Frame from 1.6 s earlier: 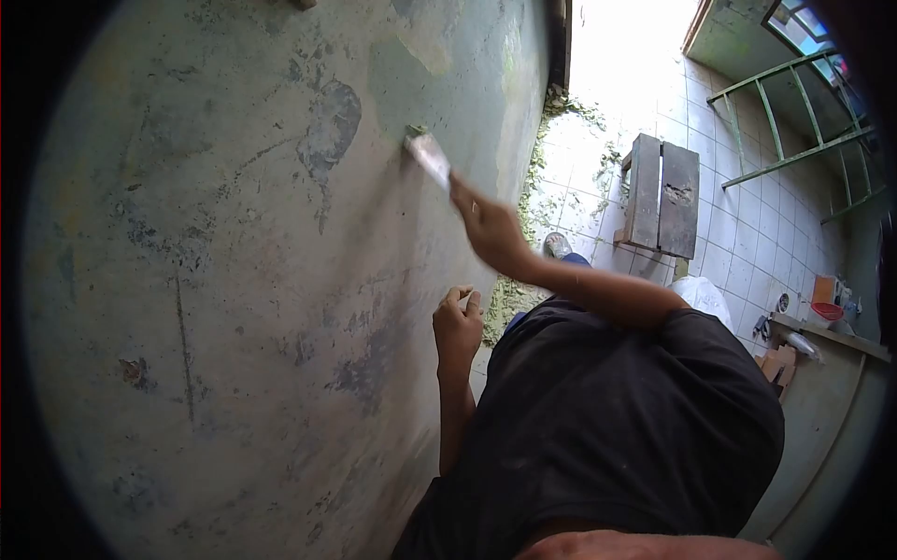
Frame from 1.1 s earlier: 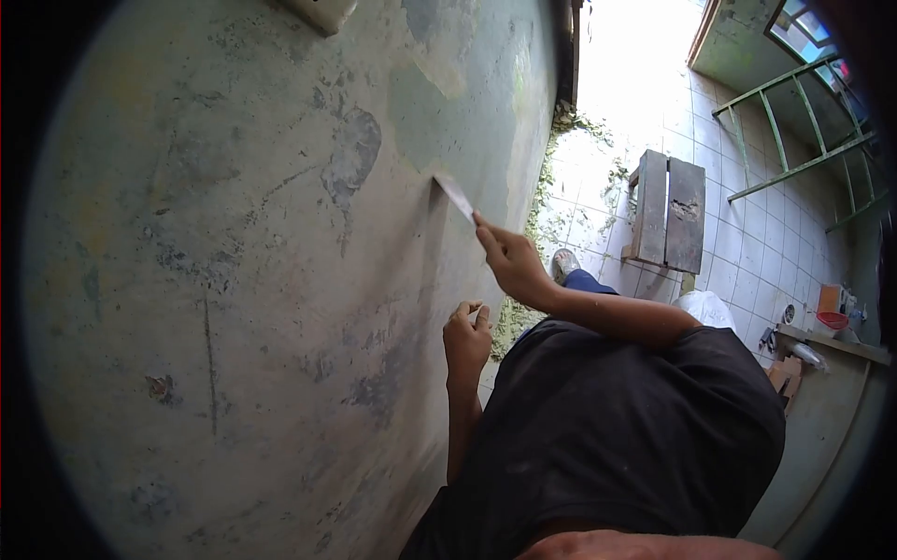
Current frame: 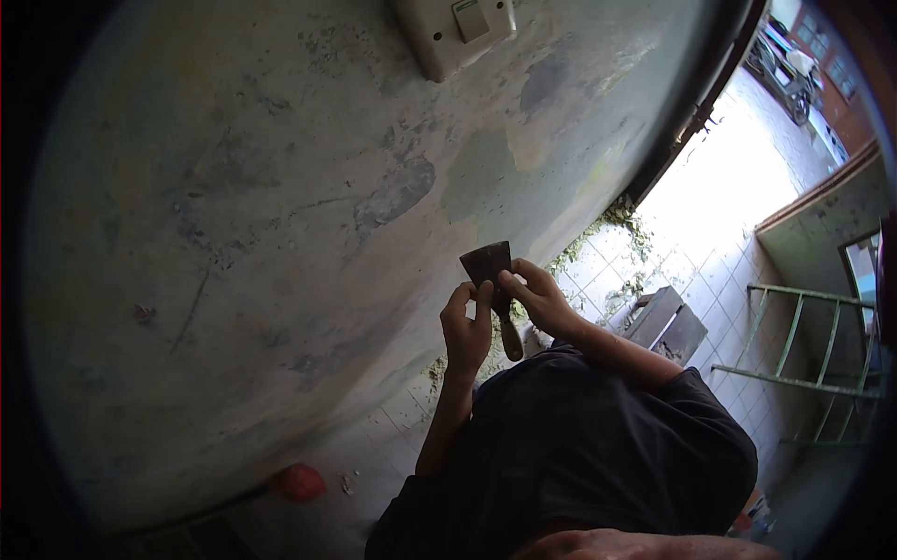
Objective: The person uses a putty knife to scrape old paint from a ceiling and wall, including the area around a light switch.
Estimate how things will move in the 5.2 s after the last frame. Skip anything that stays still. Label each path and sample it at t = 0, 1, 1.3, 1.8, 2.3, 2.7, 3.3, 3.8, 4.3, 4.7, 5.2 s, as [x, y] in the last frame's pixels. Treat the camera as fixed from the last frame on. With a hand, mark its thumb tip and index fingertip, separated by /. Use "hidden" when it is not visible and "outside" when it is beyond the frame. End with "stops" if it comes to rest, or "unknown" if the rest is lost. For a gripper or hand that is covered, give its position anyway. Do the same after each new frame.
metal putty knife: [492, 276] [468, 259] [468, 257] [463, 252] [497, 214] [486, 251] [489, 236] [486, 239] [444, 297] [415, 341] [424, 341]
left hand: [487, 284]/[482, 299] [486, 316]/[478, 323] [485, 314]/[479, 324] [473, 308]/[466, 323] [483, 290]/[470, 299] [481, 304]/[478, 314] [483, 289]/[497, 297] [482, 256]/[480, 265] [408, 302]/[443, 316] [373, 347]/[415, 356] [392, 353]/[429, 355]
right hand: [501, 274]/[496, 280] [468, 239]/[464, 258] [469, 236]/[465, 256] [464, 234]/[459, 253] [508, 203]/[486, 224] [495, 238]/[484, 247] [492, 272]/[487, 264] [508, 267]/[509, 274] [492, 326]/[486, 311] [463, 353]/[465, 355] [473, 352]/[467, 337]

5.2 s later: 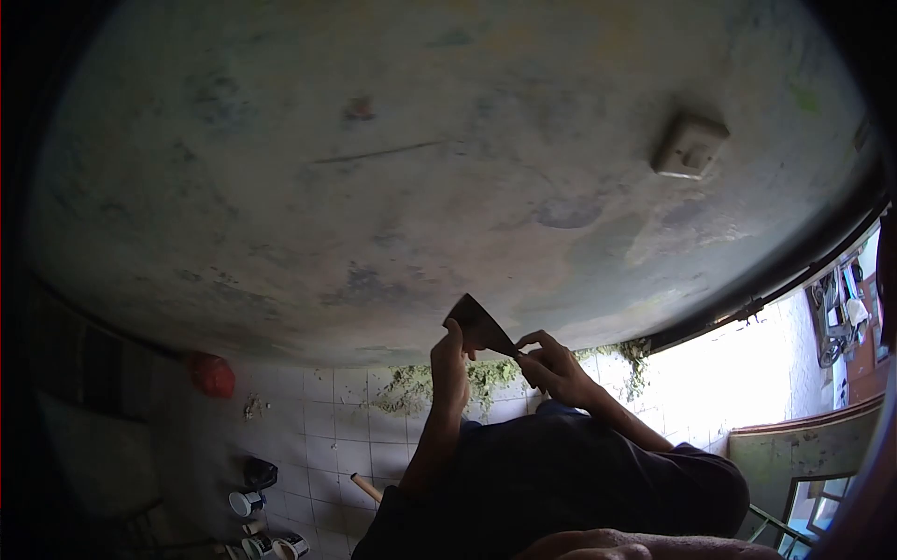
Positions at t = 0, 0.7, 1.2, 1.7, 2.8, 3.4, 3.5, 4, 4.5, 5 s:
metal putty knife: [485, 329] [669, 260] [679, 251] [683, 254] [671, 245] [639, 244] [645, 246] [660, 247] [663, 248] [669, 249]
left hand: [453, 321]/[475, 344] [671, 275]/[661, 242] [688, 271]/[672, 235] [696, 281]/[675, 240] [689, 273]/[671, 242] [683, 282]/[648, 251] [680, 283]/[655, 251] [683, 278]/[663, 249] [685, 281]/[662, 252] [686, 275]/[661, 244]
right hand: [522, 360]/[519, 348] [703, 285]/[686, 276] [719, 274]/[703, 264] [719, 274]/[704, 270] [711, 272]/[706, 281] [683, 274]/[666, 268] [689, 276]/[672, 270] [703, 278]/[684, 270] [701, 280]/[684, 277] [703, 282]/[687, 286]

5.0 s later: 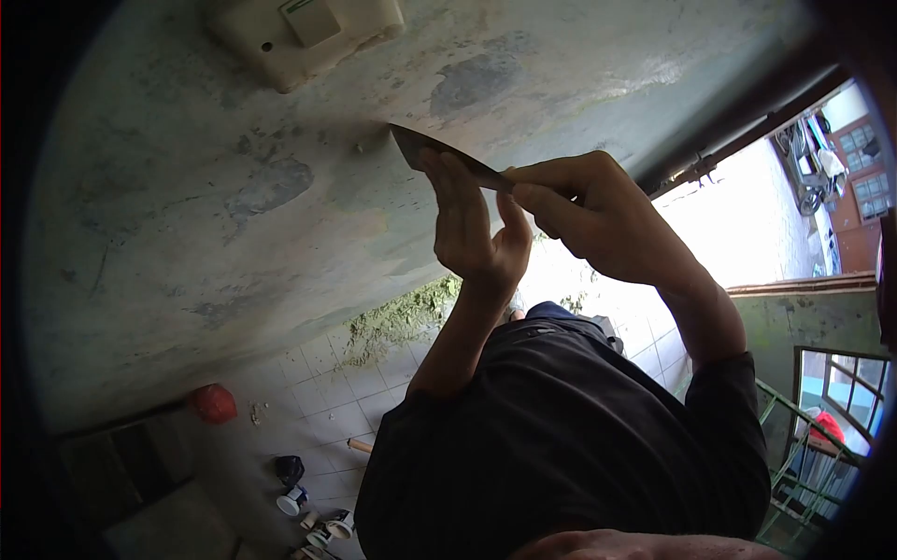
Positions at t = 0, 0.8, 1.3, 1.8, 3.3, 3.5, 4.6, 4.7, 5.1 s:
metal putty knife: [448, 157] [454, 159] [458, 166] [455, 168] [452, 168] [473, 162] [463, 169] [416, 182] [416, 186]
left hand: [512, 180]/[430, 155] [499, 191]/[450, 158] [522, 188]/[466, 160] [518, 177]/[456, 157] [484, 180]/[447, 160] [497, 179]/[461, 156] [490, 182]/[443, 163] [471, 184]/[403, 179] [469, 181]/[402, 174]
right hand: [525, 196]/[513, 201] [527, 198]/[506, 198] [533, 207]/[518, 201] [522, 201]/[503, 195] [518, 195]/[500, 191] [523, 195]/[500, 185] [528, 198]/[503, 190] [481, 202]/[458, 193] [486, 209]/[470, 205]

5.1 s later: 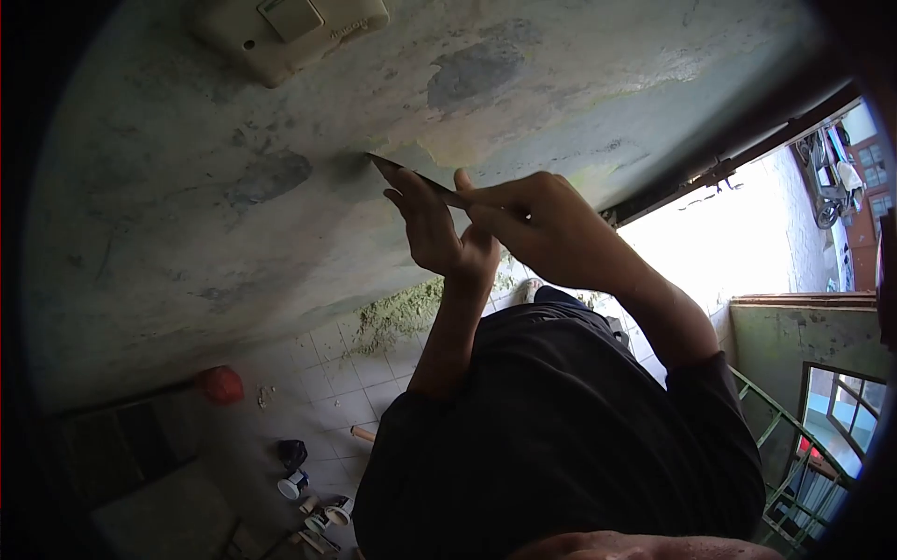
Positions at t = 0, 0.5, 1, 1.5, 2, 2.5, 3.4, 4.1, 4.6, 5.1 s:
metal putty knife: [415, 179] [442, 164] [403, 180] [417, 167] [391, 175] [410, 168] [418, 180] [337, 204] [385, 176] [338, 188]
left hand: [471, 175]/[400, 166] [487, 176]/[425, 155] [454, 173]/[385, 165] [480, 170]/[408, 156] [456, 169]/[380, 161] [474, 182]/[405, 160] [466, 174]/[404, 161] [393, 178]/[316, 193] [461, 181]/[393, 161] [408, 171]/[349, 173]
right hand: [484, 205]/[470, 200] [502, 205]/[489, 199] [469, 218]/[455, 210] [488, 206]/[477, 209] [462, 215]/[451, 205] [479, 215]/[477, 224] [480, 237]/[470, 226] [392, 225]/[385, 216] [460, 214]/[452, 214] [415, 223]/[406, 217]

